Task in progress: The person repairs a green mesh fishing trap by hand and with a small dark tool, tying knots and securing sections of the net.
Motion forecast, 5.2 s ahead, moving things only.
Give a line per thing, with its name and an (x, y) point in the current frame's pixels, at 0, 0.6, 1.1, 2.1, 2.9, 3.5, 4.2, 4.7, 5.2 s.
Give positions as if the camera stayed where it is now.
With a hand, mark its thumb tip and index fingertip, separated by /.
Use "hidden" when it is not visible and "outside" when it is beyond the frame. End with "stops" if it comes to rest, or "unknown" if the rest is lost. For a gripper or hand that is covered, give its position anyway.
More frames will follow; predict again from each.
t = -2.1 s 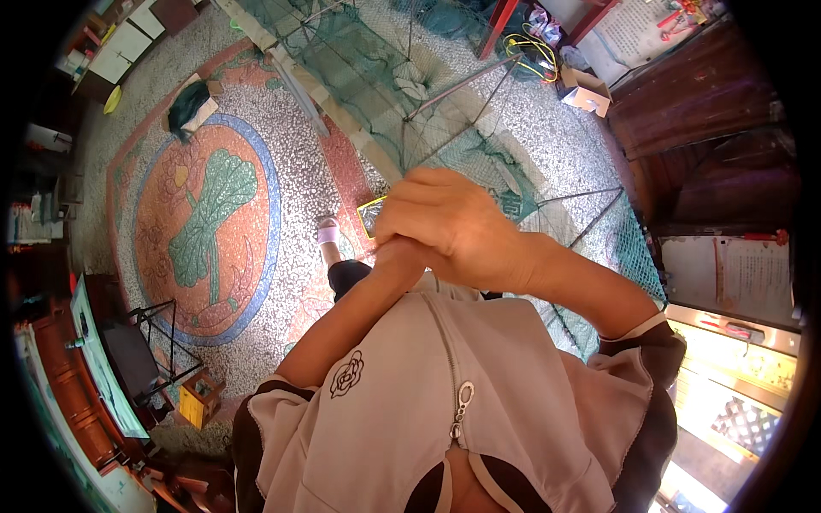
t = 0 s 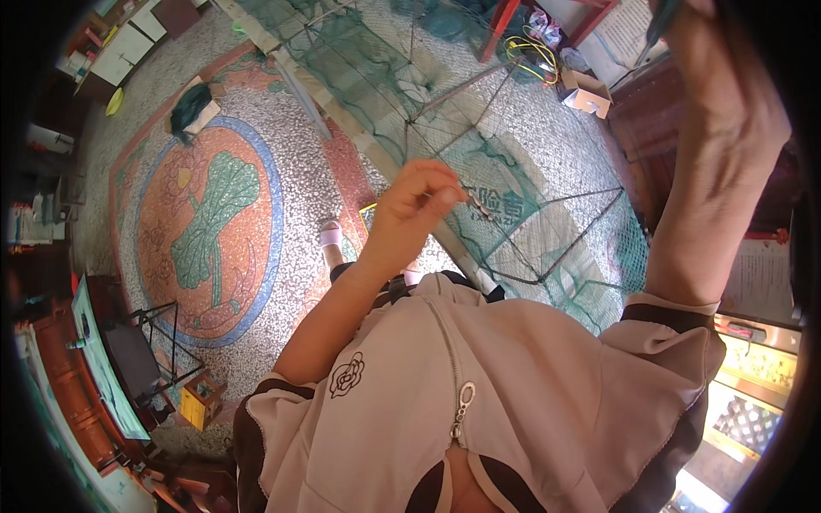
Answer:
netting needle wound with dark green twine: (659, 26) (534, 138) (471, 195) hidden (605, 41) hidden hidden (466, 189) (429, 211)
left hand: (453, 195)/(460, 187) (432, 199)/(440, 204) (437, 206)/(439, 206) (450, 208)/(459, 199) (463, 193)/(473, 180) (465, 197)/(472, 191) (434, 190)/(442, 196) (435, 195)/(437, 201) (446, 199)/(446, 189)

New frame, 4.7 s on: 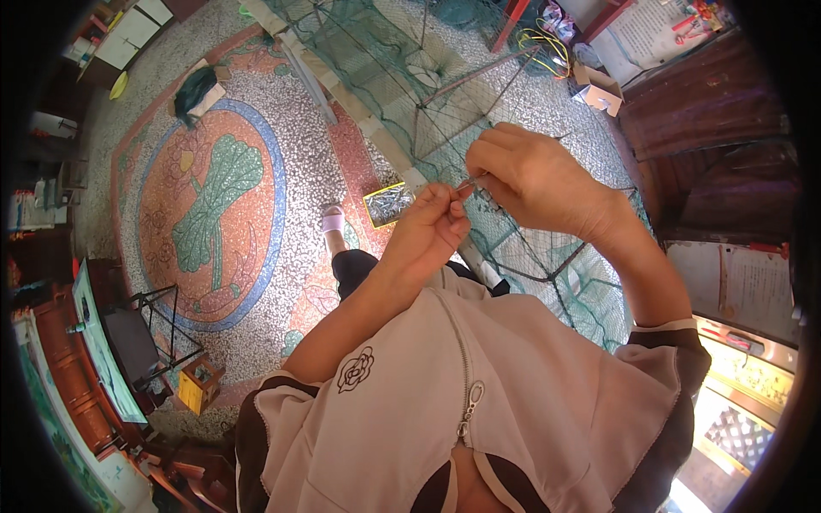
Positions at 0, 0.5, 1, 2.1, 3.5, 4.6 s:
netting needle wound with dark green twine: (475, 182) (435, 203) (466, 161) (472, 124) (341, 199) (538, 32)
left hand: (441, 186)/(442, 192) (452, 191)/(453, 180) (479, 202)/(479, 185) (412, 154)/(426, 161) (426, 154)/(429, 151) (399, 111)/(406, 120)
right hand: (489, 180)/(483, 172) (454, 201)/(446, 193) (432, 181)/(431, 170) (499, 115)/(500, 107) (367, 195)/(361, 186) (556, 18)/(550, 11)

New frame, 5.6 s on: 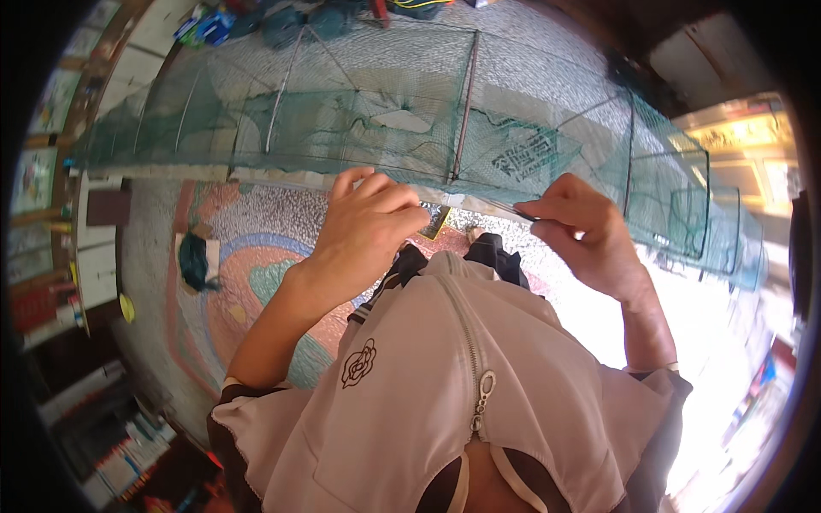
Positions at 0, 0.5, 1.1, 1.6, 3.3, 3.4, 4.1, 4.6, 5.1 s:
netting needle wound with dark green twine: (523, 214) (486, 206) (457, 178) (457, 176) hidden (763, 219) (554, 160) (482, 155) (439, 184)
left hand: (408, 227)/(418, 224) (422, 183)/(427, 183) (436, 179)/(437, 174) (439, 179)/(441, 176) (485, 191)/(495, 166) (478, 217)/(495, 197) (425, 214)/(444, 205) (440, 209)/(454, 198) (445, 217)/(451, 207)
right hand: (545, 229)/(526, 211) (492, 219)/(491, 205) (467, 195)/(475, 191) (469, 193)/(474, 186) unknown

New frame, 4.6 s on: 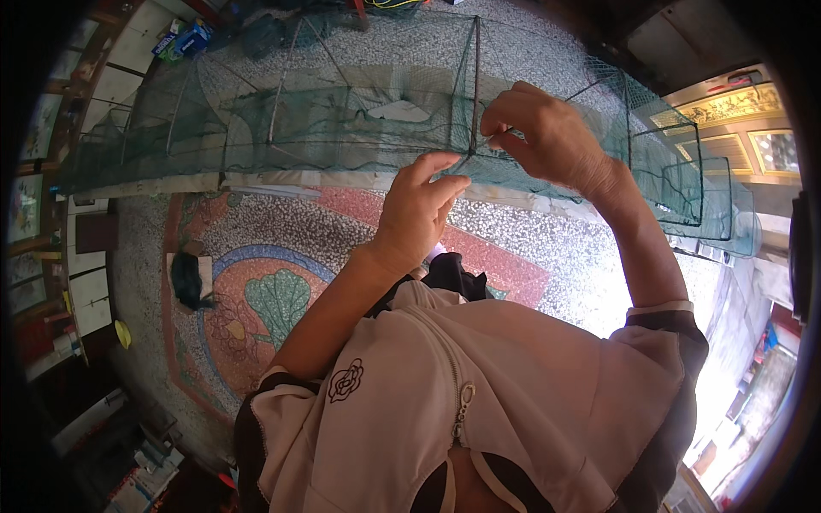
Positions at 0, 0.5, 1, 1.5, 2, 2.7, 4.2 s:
netting needle wound with dark green twine: (493, 136) (451, 167) (507, 156) (760, 147) hidden hidden (310, 131)
left hand: (452, 194)/(466, 181) (457, 202)/(463, 191) (451, 197)/(443, 173) (486, 171)/(466, 117) (371, 171)/(388, 177) (322, 196)/(335, 207) (262, 154)/(279, 147)
right hand: (495, 137)/(496, 131) (461, 172)/(460, 164) (350, 195)/(358, 181) unknown

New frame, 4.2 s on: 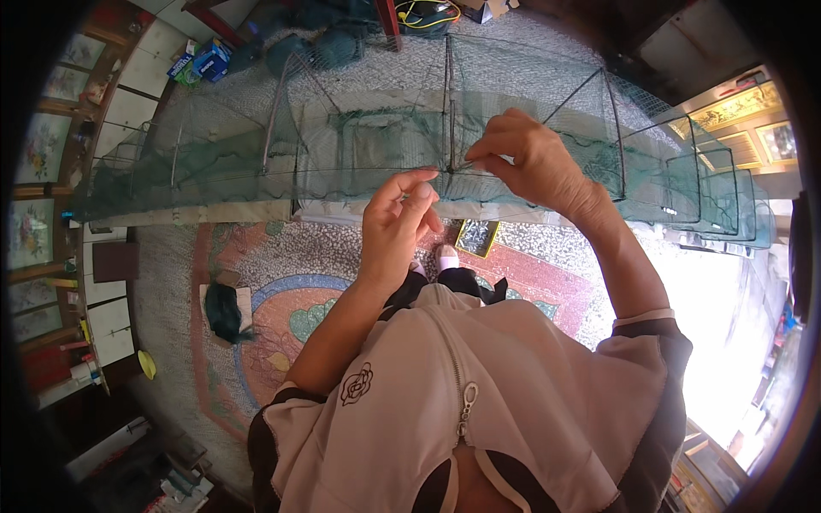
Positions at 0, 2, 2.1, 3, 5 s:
netting needle wound with dark green twine: (472, 163) hidden (661, 178) (471, 191) (730, 146)
left hand: (428, 185)/(435, 177) (411, 168)/(412, 181) (423, 157)/(425, 169) (434, 154)/(435, 157) (445, 156)/(445, 154)
right hand: (482, 163)/(479, 153) (604, 164)/(595, 163) (650, 133)/(640, 134) (480, 196)/(478, 190) unknown

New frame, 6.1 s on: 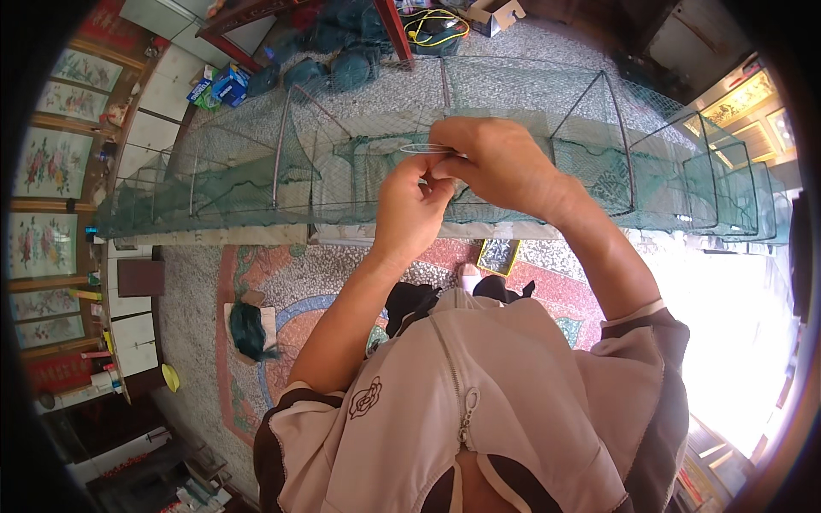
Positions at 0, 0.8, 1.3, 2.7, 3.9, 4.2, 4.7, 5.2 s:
netting needle wound with dark green twine: (434, 149) (481, 196) (471, 202) (668, 134) (484, 184) (420, 193) (604, 106) hidden
left hand: (451, 180)/(446, 162) (443, 208)/(433, 206) (443, 206)/(433, 205) (436, 217)/(435, 222) (405, 174)/(405, 193) (394, 174)/(397, 189) (446, 174)/(443, 179) (450, 180)/(451, 178)
right hand: (449, 165)/(452, 151) (491, 199)/(488, 191) (478, 202)/(474, 197) unknown

